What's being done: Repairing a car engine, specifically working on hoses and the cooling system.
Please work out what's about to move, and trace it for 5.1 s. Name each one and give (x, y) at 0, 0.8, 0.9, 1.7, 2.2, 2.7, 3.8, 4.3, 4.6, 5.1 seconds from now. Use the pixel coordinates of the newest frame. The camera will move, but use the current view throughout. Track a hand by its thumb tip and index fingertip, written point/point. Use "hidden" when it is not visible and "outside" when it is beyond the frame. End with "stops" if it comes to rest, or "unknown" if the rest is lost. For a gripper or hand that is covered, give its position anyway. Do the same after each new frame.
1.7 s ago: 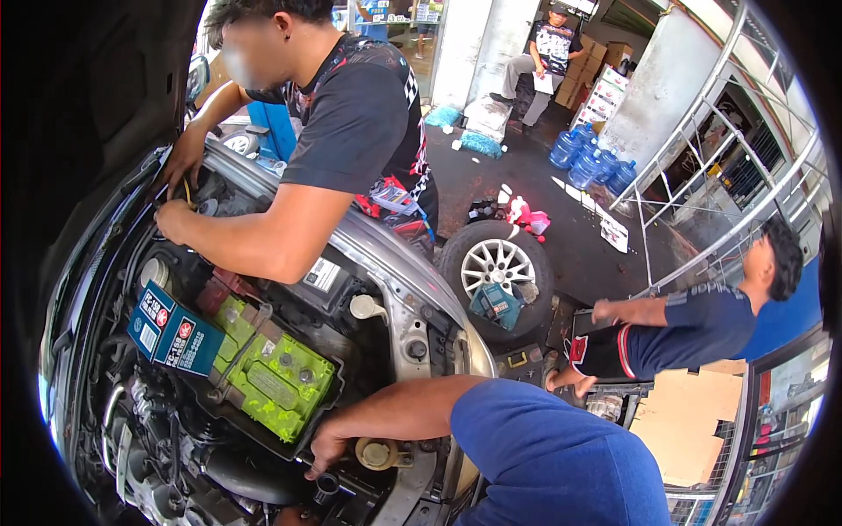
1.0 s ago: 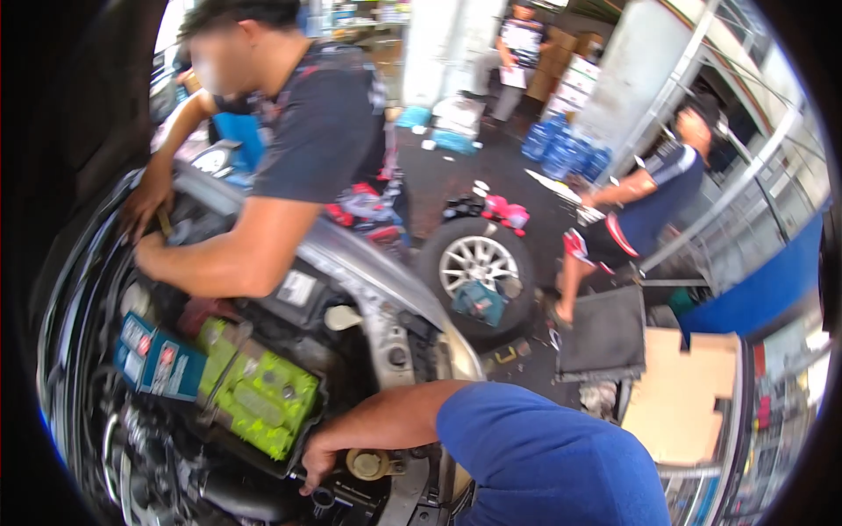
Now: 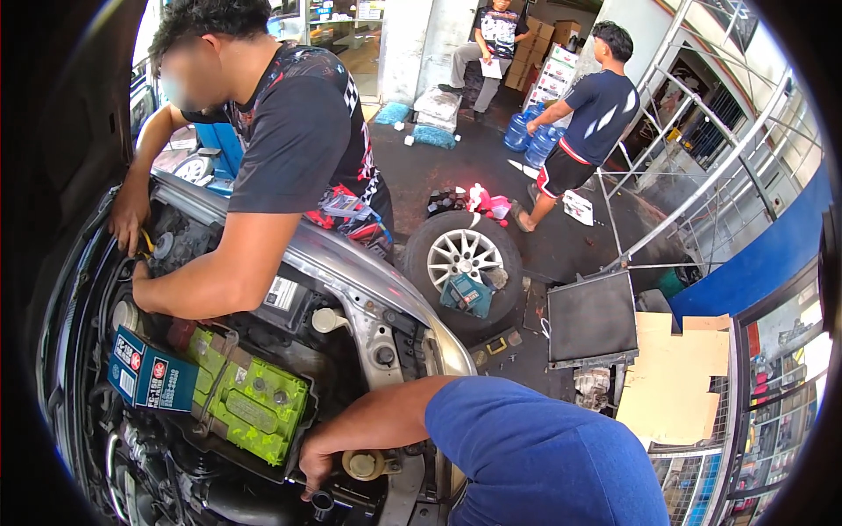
left hand: outside outside outside outside outside outside outside outside outside (322, 518)/(306, 512)
right hand: (306, 499)/(324, 480) (311, 501)/(324, 479) (311, 502)/(324, 479) (311, 502)/(325, 478) (312, 503)/(324, 481) (310, 502)/(323, 480) (310, 502)/(323, 480) (319, 475)/(333, 452) (316, 453)/(332, 432) (305, 452)/(328, 433)

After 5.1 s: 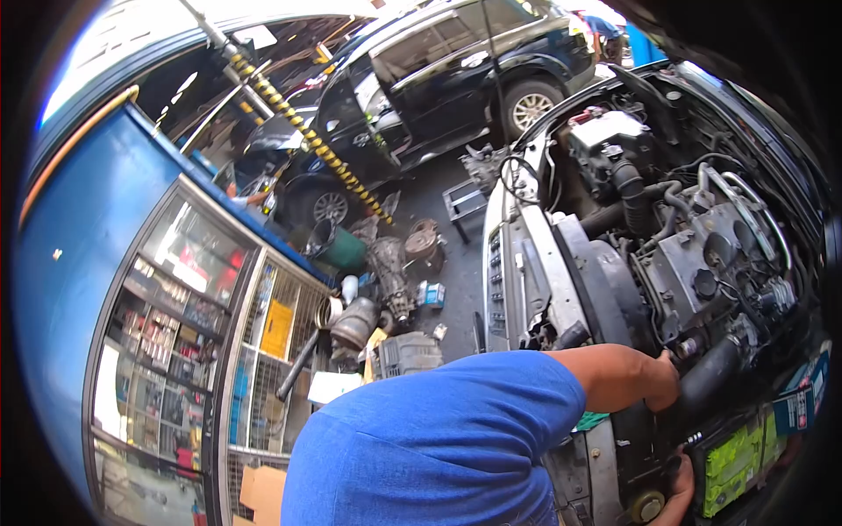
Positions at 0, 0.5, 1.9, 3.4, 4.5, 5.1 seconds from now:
left hand: (646, 411)/(656, 398) (640, 402)/(637, 392) (646, 389)/(649, 382) (652, 393)/(656, 380) (646, 392)/(656, 383) (649, 385)/(654, 378)
right hand: (678, 446)/(665, 469) (661, 440)/(650, 450) (668, 430)/(656, 441) stops

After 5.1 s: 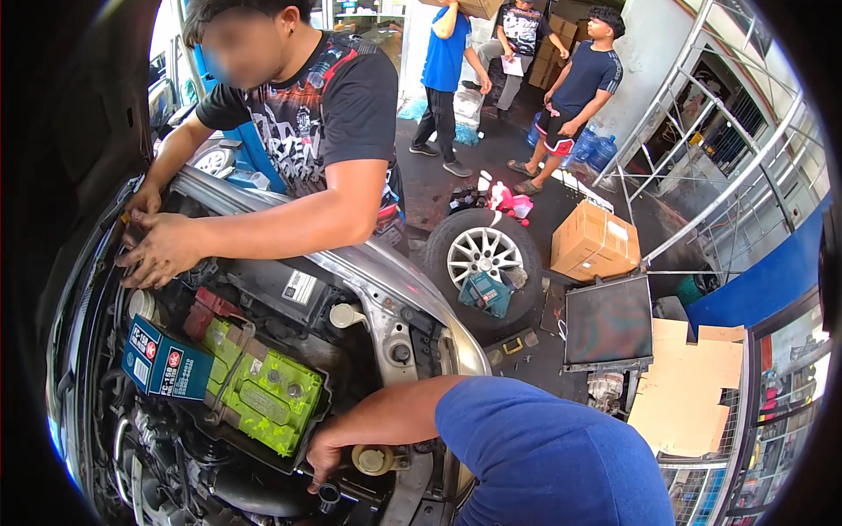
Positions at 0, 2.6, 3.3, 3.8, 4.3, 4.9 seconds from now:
left hand: outside/(304, 519) outside (323, 523)/(318, 523) outside/(322, 523) (328, 523)/(320, 520) outside/(323, 521)
right hand: (315, 494)/(333, 472) (326, 476)/(343, 454) (325, 480)/(345, 454) (324, 484)/(344, 458) (325, 483)/(344, 456) (320, 492)/(349, 467)

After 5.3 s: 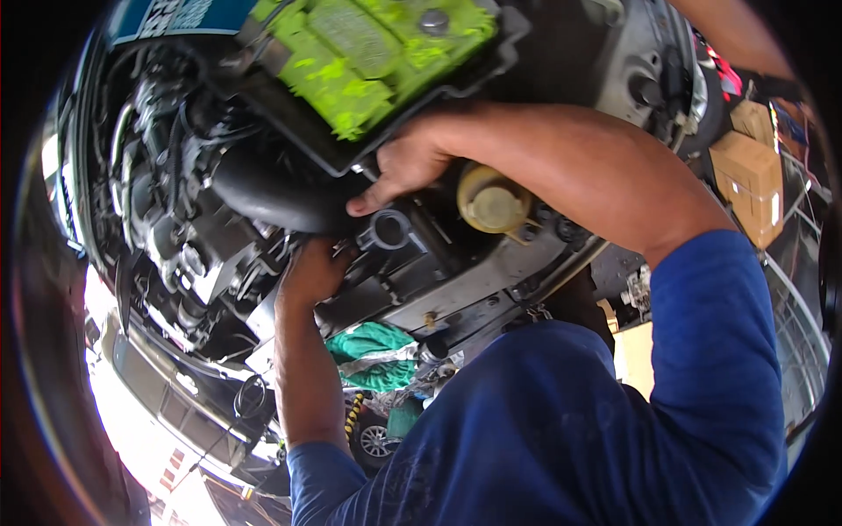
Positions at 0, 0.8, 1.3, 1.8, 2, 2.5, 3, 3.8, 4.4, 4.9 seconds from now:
ratchet wrench with black grip and socket: hidden hidden (319, 258) (326, 240) (328, 229) (332, 232) (327, 242) (313, 298) (290, 391) (394, 241)
left hand: (347, 252)/(338, 238) (336, 259)/(335, 245) (313, 280)/(302, 271) (306, 264)/(290, 247) (304, 258)/(287, 236) (309, 261)/(295, 242) (321, 267)/(305, 250) (327, 314)/(316, 316) (352, 419)/(338, 378) (516, 328)/(518, 242)
right hand: (355, 223)/(403, 186) (345, 224)/(382, 196) (350, 216)/(385, 185) (350, 218)/(384, 184) (358, 202)/(392, 175) (406, 164)/(401, 155) (436, 166)/(433, 166) (439, 128)/(435, 125) (443, 314)/(422, 261) (539, 329)/(527, 271)

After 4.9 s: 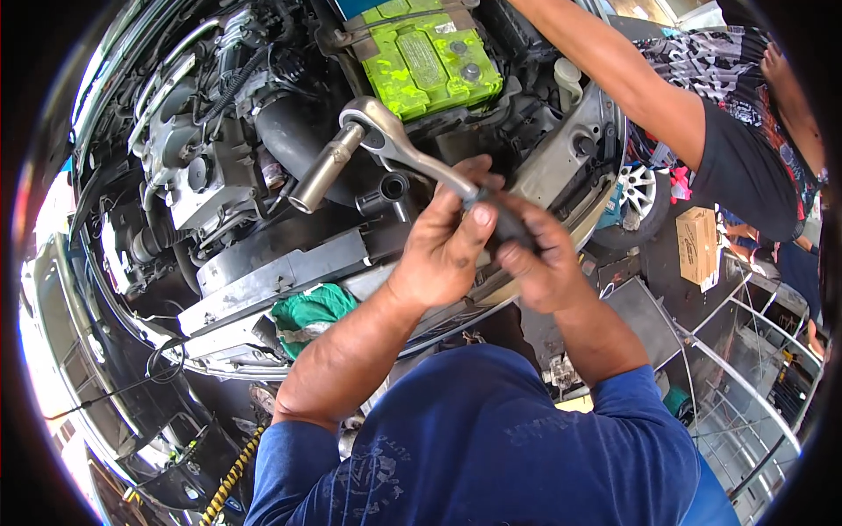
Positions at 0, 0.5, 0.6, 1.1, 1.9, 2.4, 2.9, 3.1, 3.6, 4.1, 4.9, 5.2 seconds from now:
ratchet wrench with black grip and socket: (421, 163) (488, 155) (495, 146) (459, 147) (469, 148) (437, 175) hidden hidden hidden (452, 163) hidden hidden
left hand: (491, 219)/(494, 184) (310, 181)/(328, 185) (339, 172)/(353, 179) (369, 146)/(396, 163) (350, 154)/(376, 178) (357, 157)/(378, 185) (365, 175)/(376, 181) (360, 169)/(369, 185) (356, 171)/(364, 182) (370, 182)/(367, 191) (345, 187)/(369, 170) (349, 181)/(367, 170)
right hand: (498, 255)/(494, 213) (545, 188)/(532, 149) (543, 181)/(529, 143) (491, 160)/(478, 138) (502, 155)/(481, 139) (483, 171)/(466, 167) (468, 171)/(460, 170) (466, 171)/(461, 171) (476, 167)/(466, 165) (490, 162)/(488, 163) (486, 174)/(476, 171) (484, 172)/(483, 165)

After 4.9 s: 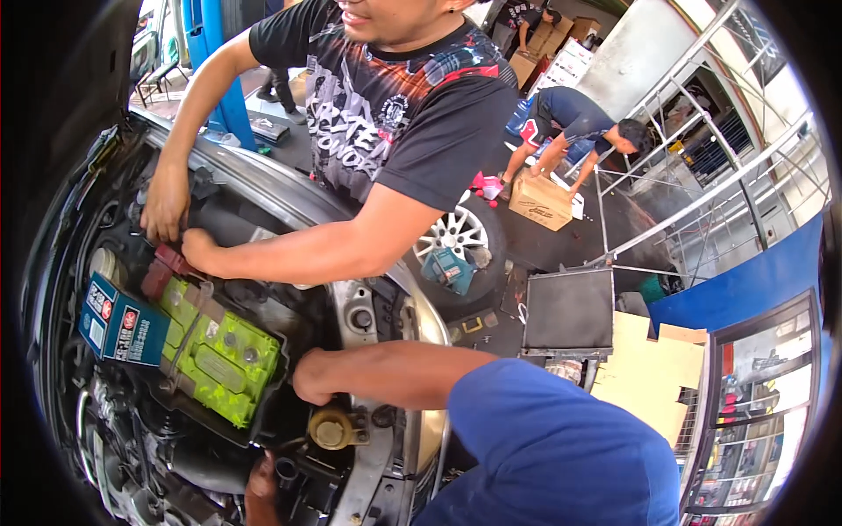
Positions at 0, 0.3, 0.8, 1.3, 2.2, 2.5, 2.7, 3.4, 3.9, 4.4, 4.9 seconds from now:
left hand: (268, 464)/(270, 443) (267, 461)/(269, 446) (277, 452)/(282, 451) (275, 454)/(283, 459) (277, 445)/(289, 449) (282, 452)/(289, 449) (288, 459)/(294, 458) (299, 452)/(305, 450) (296, 455)/(300, 452) (294, 457)/(297, 451) (299, 452)/(302, 446)

